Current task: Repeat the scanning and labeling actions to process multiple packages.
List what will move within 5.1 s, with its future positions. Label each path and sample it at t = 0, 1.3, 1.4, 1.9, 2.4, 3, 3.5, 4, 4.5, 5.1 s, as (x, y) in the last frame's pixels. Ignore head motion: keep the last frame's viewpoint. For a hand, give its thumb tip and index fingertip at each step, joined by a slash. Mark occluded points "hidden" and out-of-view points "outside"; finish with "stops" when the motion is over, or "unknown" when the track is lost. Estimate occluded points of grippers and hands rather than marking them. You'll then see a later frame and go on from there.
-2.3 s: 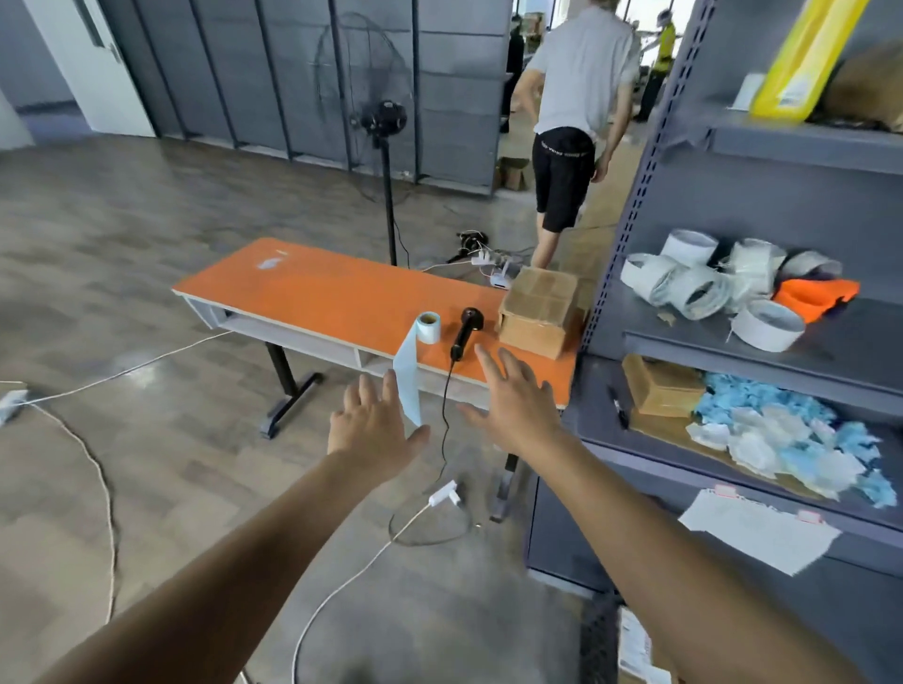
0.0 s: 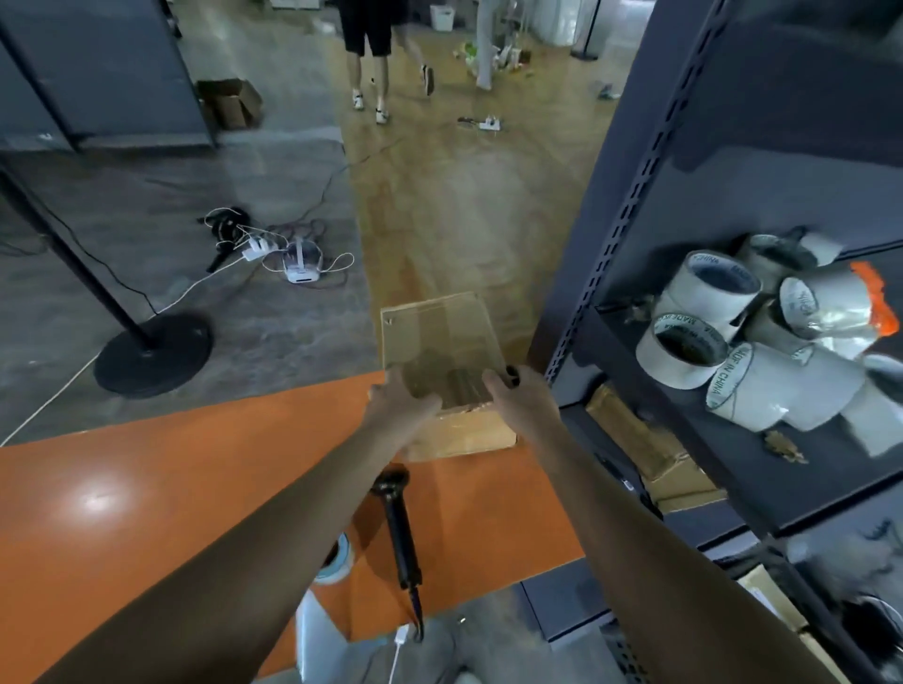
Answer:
brown cardboard parcel: (446, 369) (170, 464) (160, 463) (108, 495) (149, 511) stops
black handheld barcode scanner: (399, 525) (399, 525) (399, 525) (399, 525) (399, 525) (390, 525) (398, 521) (326, 507) (56, 572) outside
left hand: (430, 397)/(410, 367) (155, 487)/(144, 474) (139, 488)/(114, 453) (69, 502)/(74, 507) (112, 568)/(82, 514) (296, 533)/(250, 457) (339, 560)/(292, 480) (242, 574)/(203, 491) (134, 607)/(137, 550) (124, 615)/(134, 549)
right hand: (485, 369)/(495, 383) (150, 490)/(217, 418) (159, 489)/(206, 428) (121, 537)/(197, 470) (153, 565)/(228, 495) (357, 510)/(395, 472) (385, 515)/(409, 496) (322, 476)/(339, 486) (110, 519)/(142, 535) (92, 509)/(115, 531)

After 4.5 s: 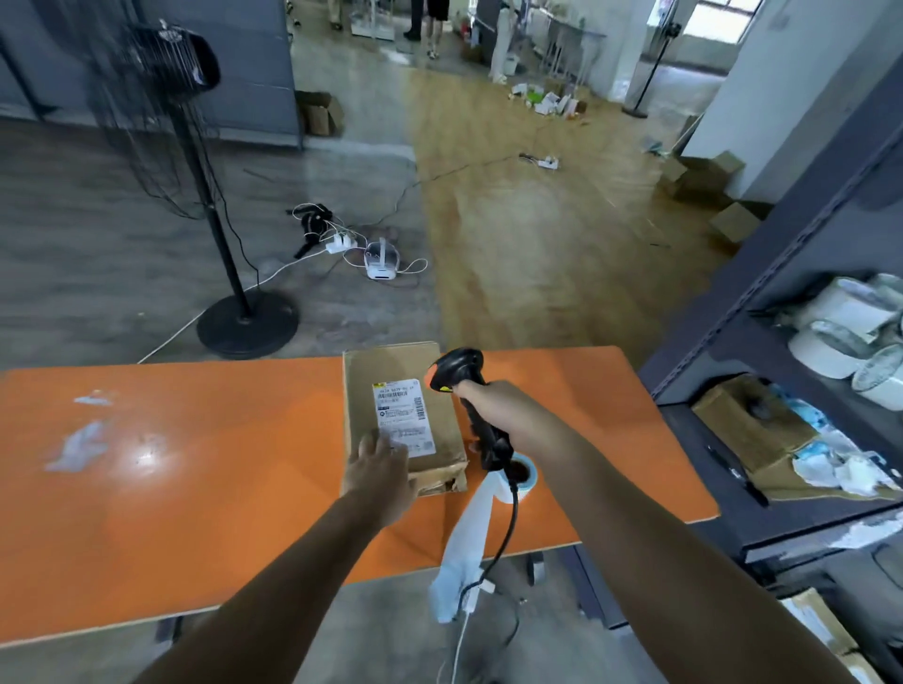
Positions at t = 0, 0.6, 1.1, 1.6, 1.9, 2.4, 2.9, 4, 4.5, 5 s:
black handheld barcode scanner: (477, 406) (453, 397) (467, 393) (581, 404) (637, 420) (613, 448) (610, 483) stops
label roll with trailing blue backing: (518, 475) (518, 475) (518, 475) (518, 475) (518, 475) (518, 475) (518, 475) (520, 410) (500, 402) (509, 407)
left hand: (416, 475)/(402, 440) (410, 479)/(404, 437) (415, 480)/(403, 438) (497, 447)/(472, 399) (546, 446)/(517, 396) (550, 469)/(522, 419) (536, 489)/(517, 441) (523, 410)/(515, 425) (510, 412)/(498, 407) (514, 419)/(504, 408)
right hand: (453, 394)/(466, 411) (443, 385)/(456, 403) (449, 385)/(459, 402) (537, 401)/(550, 410) (582, 418)/(590, 423) (572, 455)/(574, 448) (531, 464)/(537, 462) (544, 410)/(526, 390) (529, 393)/(521, 383) (537, 395)/(523, 389)

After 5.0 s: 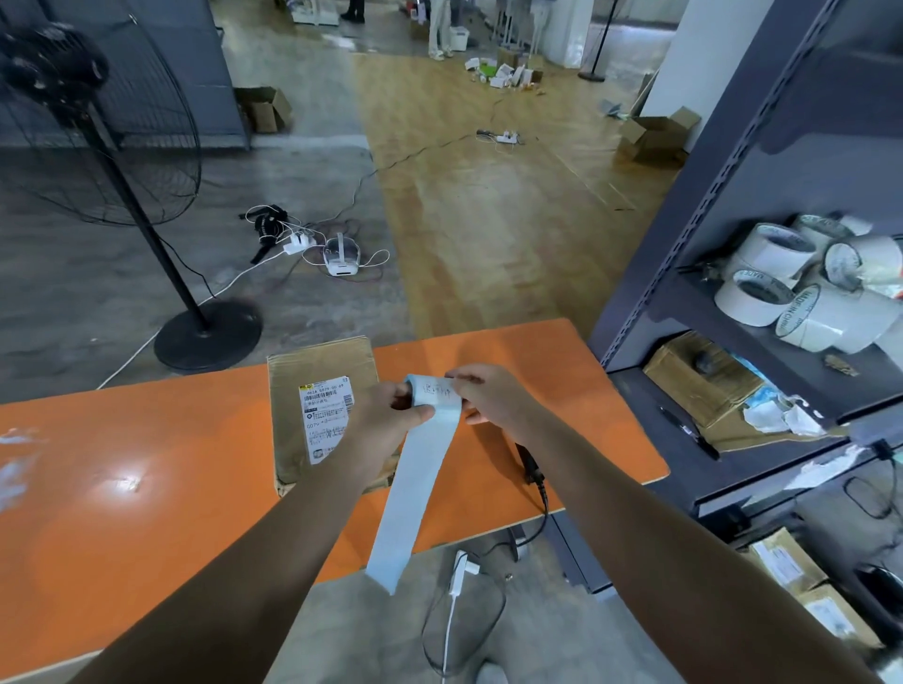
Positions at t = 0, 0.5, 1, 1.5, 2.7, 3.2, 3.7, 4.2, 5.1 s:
label roll with trailing blue backing: (433, 395) (436, 401) (437, 401) (456, 409) (465, 444) (466, 455) stops
small white sticker label: (439, 388) (442, 393) (436, 389) (455, 401) (425, 421) (388, 417) (349, 370) (353, 369) (357, 368)
left hand: (429, 408)/(420, 397) (431, 409)/(421, 405) (432, 402)/(410, 385) (429, 401)/(435, 401) (398, 429)/(408, 429) (363, 431)/(377, 435) (319, 372)/(319, 385) (331, 355)/(326, 372) (328, 367)/(294, 353)
right hand: (454, 380)/(443, 375) (458, 382)/(454, 384) (453, 407)/(451, 380) (473, 424)/(464, 384) (462, 431)/(459, 424) (405, 402)/(405, 408) (369, 363)/(369, 370) (367, 360)/(373, 363) (357, 376)/(369, 381)

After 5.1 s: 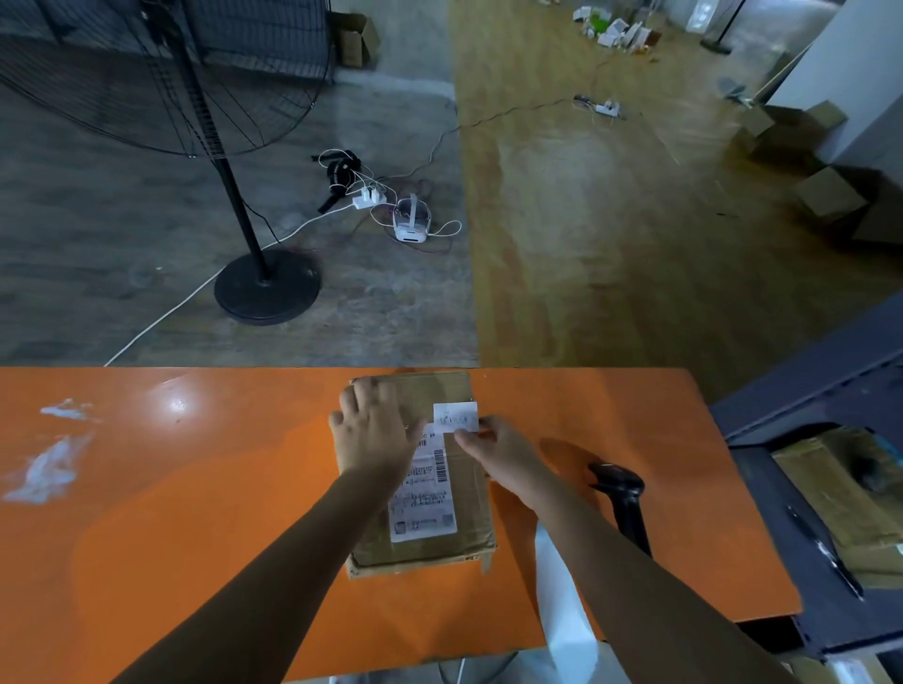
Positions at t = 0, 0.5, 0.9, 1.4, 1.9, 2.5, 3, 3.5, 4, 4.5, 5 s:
brown cardboard parcel: (420, 472) (418, 482) (510, 507) outside outside hidden hidden outside outside outside outside
small white sticker label: (456, 417) (457, 424) (566, 439) outside outside hidden hidden outside outside outside outside
left hand: (423, 413)/(385, 384) (405, 470)/(350, 422) (504, 504)/(459, 420) outside outside unknown
right hand: (455, 430)/(464, 431) (434, 470)/(452, 458) (528, 504)/(558, 476) outside outside unknown

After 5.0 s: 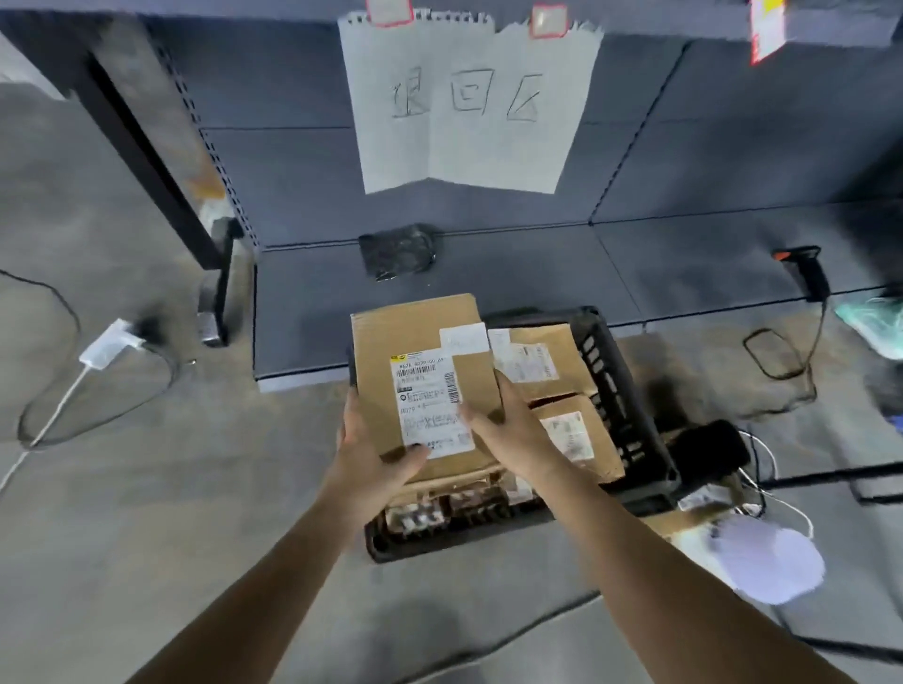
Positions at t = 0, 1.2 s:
brown cardboard parcel: (427, 394) (438, 417)
small white sticker label: (464, 338) (471, 377)
left hand: (429, 451)/(389, 381) (452, 476)/(394, 399)
right hand: (457, 408)/(468, 378) (456, 429)/(490, 375)

